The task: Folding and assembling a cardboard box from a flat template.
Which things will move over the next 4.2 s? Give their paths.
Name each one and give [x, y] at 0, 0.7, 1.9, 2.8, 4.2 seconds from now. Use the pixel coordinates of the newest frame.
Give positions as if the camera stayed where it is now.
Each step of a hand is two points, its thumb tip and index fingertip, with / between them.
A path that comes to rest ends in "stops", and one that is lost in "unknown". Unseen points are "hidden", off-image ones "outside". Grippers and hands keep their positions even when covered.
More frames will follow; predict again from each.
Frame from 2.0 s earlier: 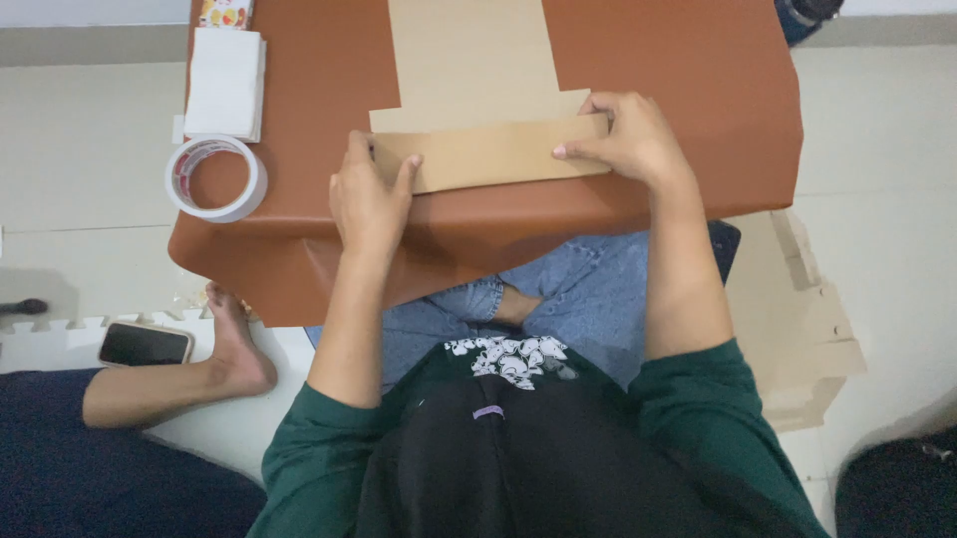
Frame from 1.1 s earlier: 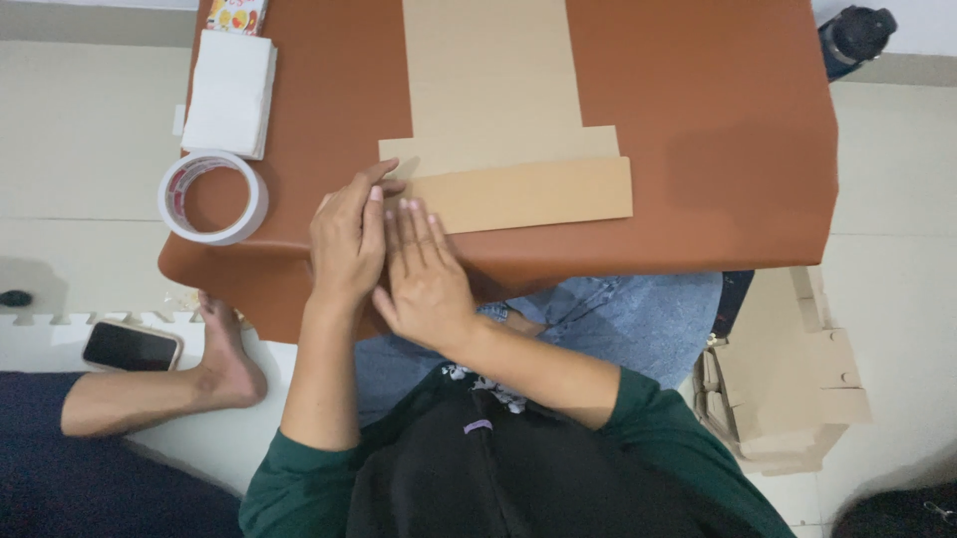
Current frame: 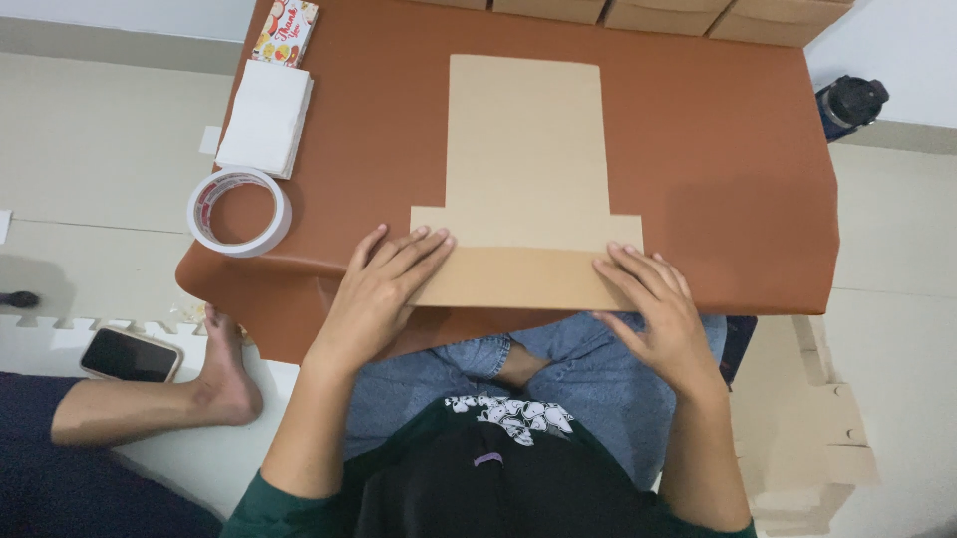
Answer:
brown cardboard box template: [526, 202] [543, 201] [543, 203] [540, 204] [494, 222]
left hand: [423, 294]/[451, 249] [439, 205]/[416, 212] [416, 181]/[415, 139] [504, 250]/[507, 212] [528, 246]/[549, 205]
right hand: [599, 315]/[593, 264] [656, 220]/[698, 180] [411, 295]/[435, 217] [608, 246]/[621, 204] [585, 236]/[584, 196]

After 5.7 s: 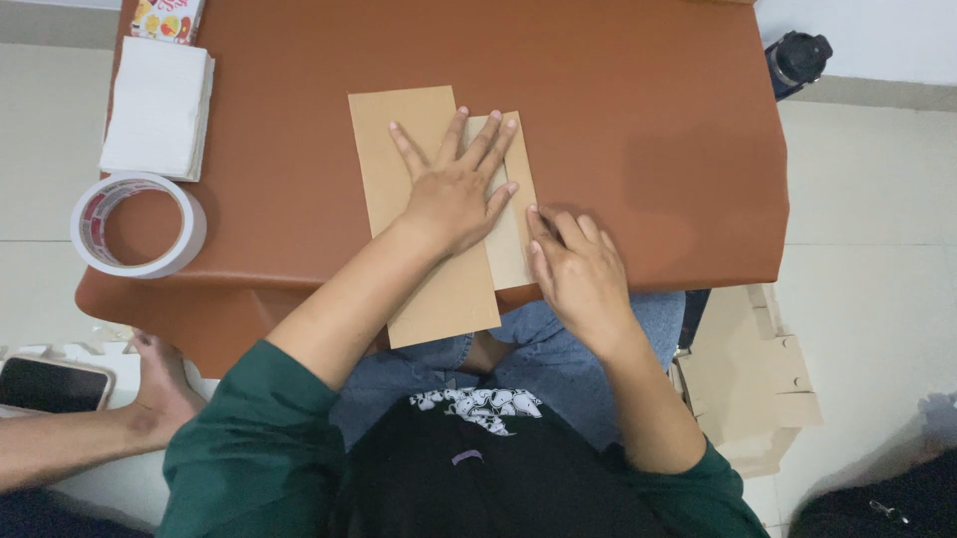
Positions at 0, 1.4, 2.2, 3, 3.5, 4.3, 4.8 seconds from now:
brown cardboard box template: [441, 212] [443, 204] [494, 178] [442, 184] [443, 183] [440, 188] [473, 149]
left hand: [511, 186]/[514, 130] [436, 288]/[494, 233] [392, 234]/[401, 250] [448, 211]/[437, 158] [451, 212]/[439, 160] [452, 209]/[428, 152] [427, 218]/[425, 156]
right hand: [534, 247]/[527, 213] [527, 260]/[557, 241] [617, 190]/[634, 158] [470, 257]/[466, 201] [494, 150]/[487, 121] [519, 275]/[524, 236] [588, 154]/[576, 151]

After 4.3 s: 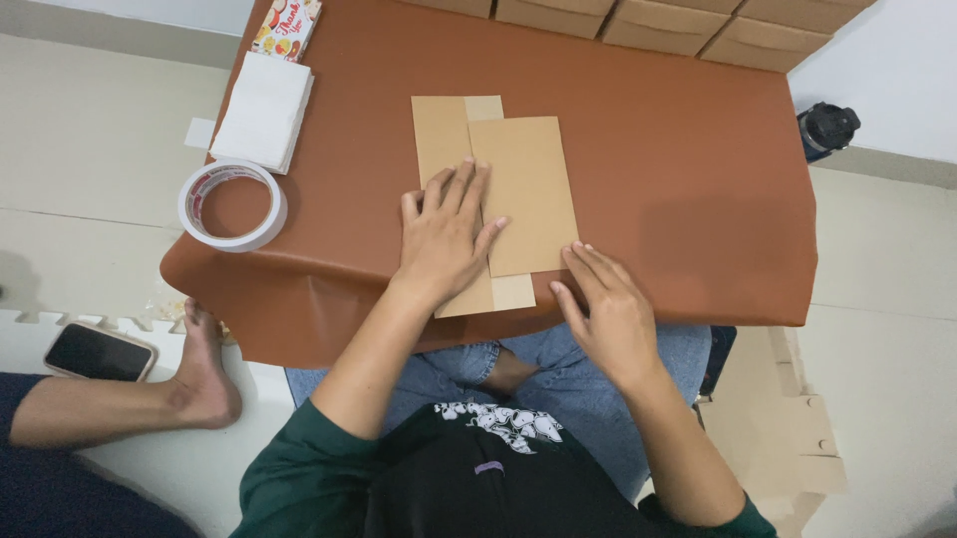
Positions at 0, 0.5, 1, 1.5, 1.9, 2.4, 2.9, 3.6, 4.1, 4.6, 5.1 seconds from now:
brown cardboard box template: [493, 202] [524, 172] [511, 138] [518, 155] [516, 153] [515, 153] [513, 153] [511, 151] [539, 165] [530, 166] [522, 161]
left hand: [502, 221]/[486, 169] [478, 227]/[482, 173] [495, 226]/[504, 218] [537, 284]/[527, 268] [548, 272]/[550, 223] [543, 282]/[551, 245] [468, 276]/[423, 235] [501, 293]/[476, 233] [492, 270]/[499, 256] [525, 279]/[532, 232] [525, 277]/[555, 211]
right hand: [557, 288]/[565, 253] [628, 187]/[617, 184] [616, 155]/[616, 130] [613, 276]/[636, 249] [597, 271]/[634, 245] [540, 301]/[559, 245] [514, 283]/[535, 234] [504, 302]/[531, 242] [558, 288]/[561, 277] [577, 276]/[632, 231] [576, 279]/[602, 196]

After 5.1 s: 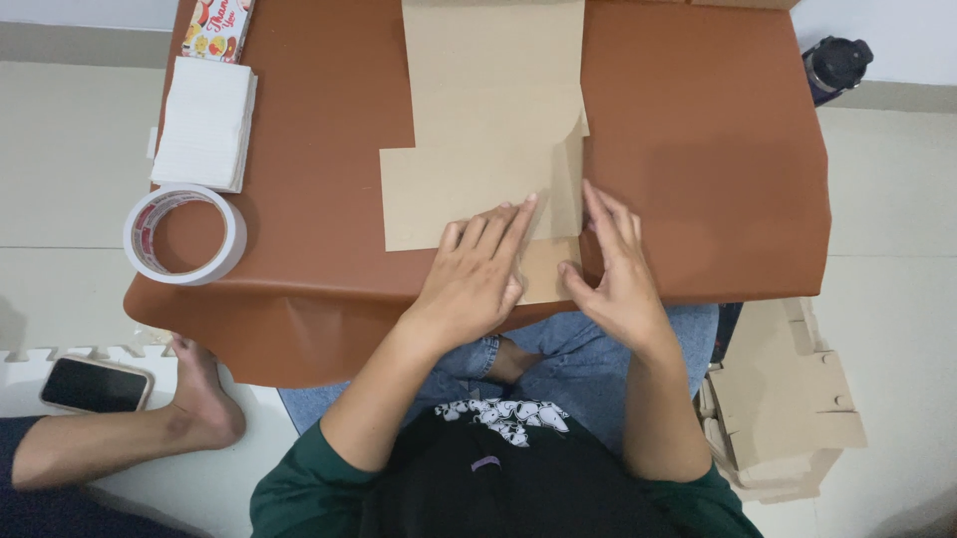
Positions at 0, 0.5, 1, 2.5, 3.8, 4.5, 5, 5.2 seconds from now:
left hand: [510, 276]/[534, 201] [512, 279]/[533, 212] [499, 260]/[478, 198] [484, 266]/[501, 203] [536, 214]/[529, 166] [535, 217]/[542, 164] [531, 215]/[541, 161] [522, 189]/[520, 145]
right hand: [565, 272]/[585, 180] [542, 227]/[539, 178] [515, 259]/[533, 203] [507, 271]/[525, 209] [558, 188]/[591, 149] [553, 186]/[594, 135] [549, 195]/[546, 131] [541, 161]/[544, 107]

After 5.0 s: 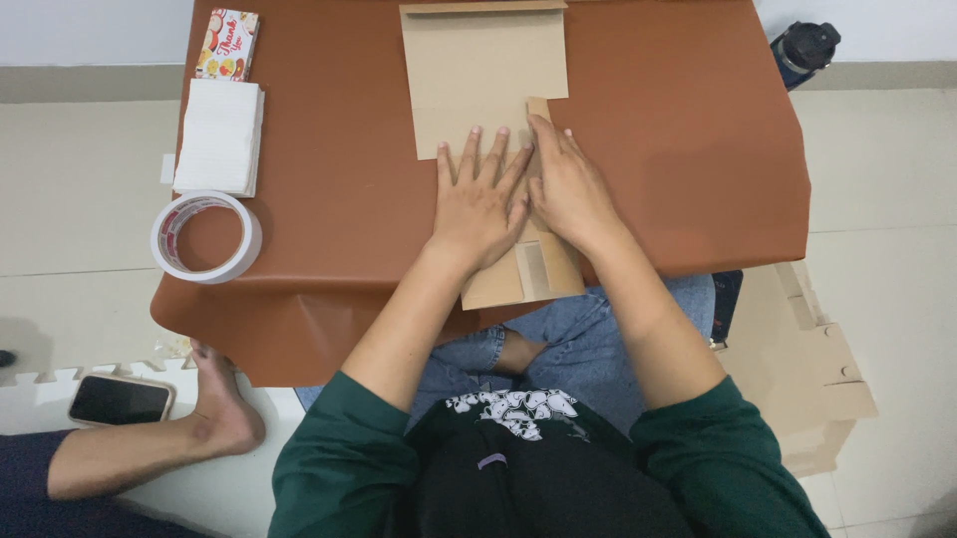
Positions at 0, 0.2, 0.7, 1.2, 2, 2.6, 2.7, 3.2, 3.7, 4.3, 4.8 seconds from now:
brown cardboard box template: [498, 149] [497, 149] [496, 151] [500, 154] [495, 162] [498, 161] [496, 161] [498, 164] [494, 163] [489, 168] [485, 167]
left hand: [524, 200]/[530, 150] [514, 176]/[510, 136] [477, 158]/[416, 111] [483, 147]/[454, 96] [491, 80]/[509, 51] [505, 60]/[524, 30] [504, 60]/[521, 29] [494, 54]/[507, 21] [418, 55]/[387, 51] [448, 98]/[432, 39] [423, 43]/[429, 13]
right hand: [540, 181]/[532, 121] [531, 149]/[529, 100] [508, 146]/[520, 100] [506, 145]/[516, 100] [528, 108]/[562, 66] [523, 102]/[549, 47] [525, 101]/[528, 51] [502, 74]/[510, 40] [480, 72]/[492, 29] [478, 75]/[488, 33] [504, 49]/outside

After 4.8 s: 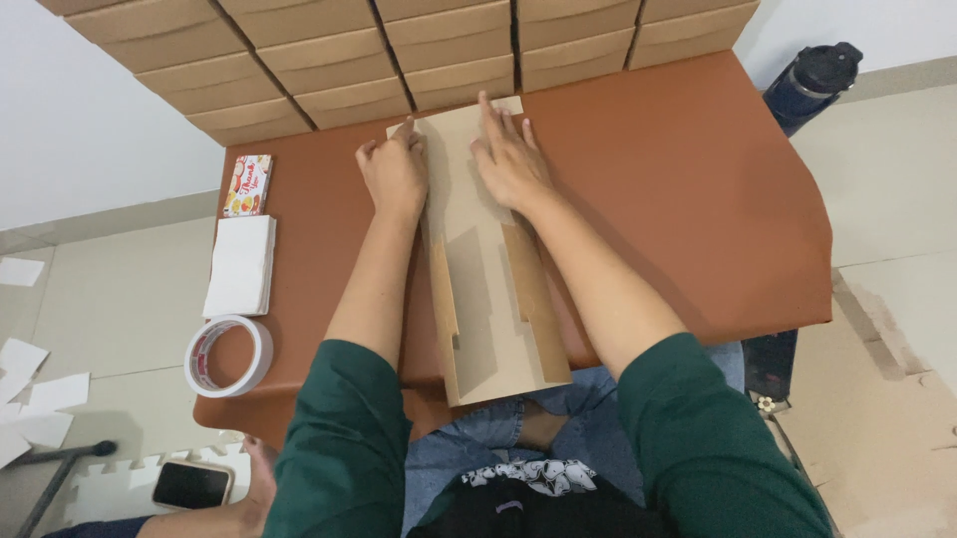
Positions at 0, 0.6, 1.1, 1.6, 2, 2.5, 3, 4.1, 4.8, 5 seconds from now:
brown cardboard box template: [478, 247] [485, 248] [489, 246] [482, 250] [482, 251] [464, 259] [470, 258] [457, 254] [464, 249] [465, 250]
left hand: [408, 147]/[411, 121] [407, 143]/[399, 114] [412, 146]/[417, 118] [378, 176]/[378, 146] [339, 268]/[331, 265] [546, 310]/[553, 264] [551, 336]/[542, 341] [551, 331]/[543, 340] [555, 345]/[550, 329] [552, 347]/[541, 347]
right hand: [477, 143]/[483, 94] [500, 133]/[505, 95] [500, 139]/[483, 114] [554, 347]/[574, 261] [636, 222]/[648, 225] [616, 339]/[632, 312] [588, 315]/[590, 297] [566, 325]/[561, 323] [578, 312]/[579, 318] [569, 317]/[569, 325]

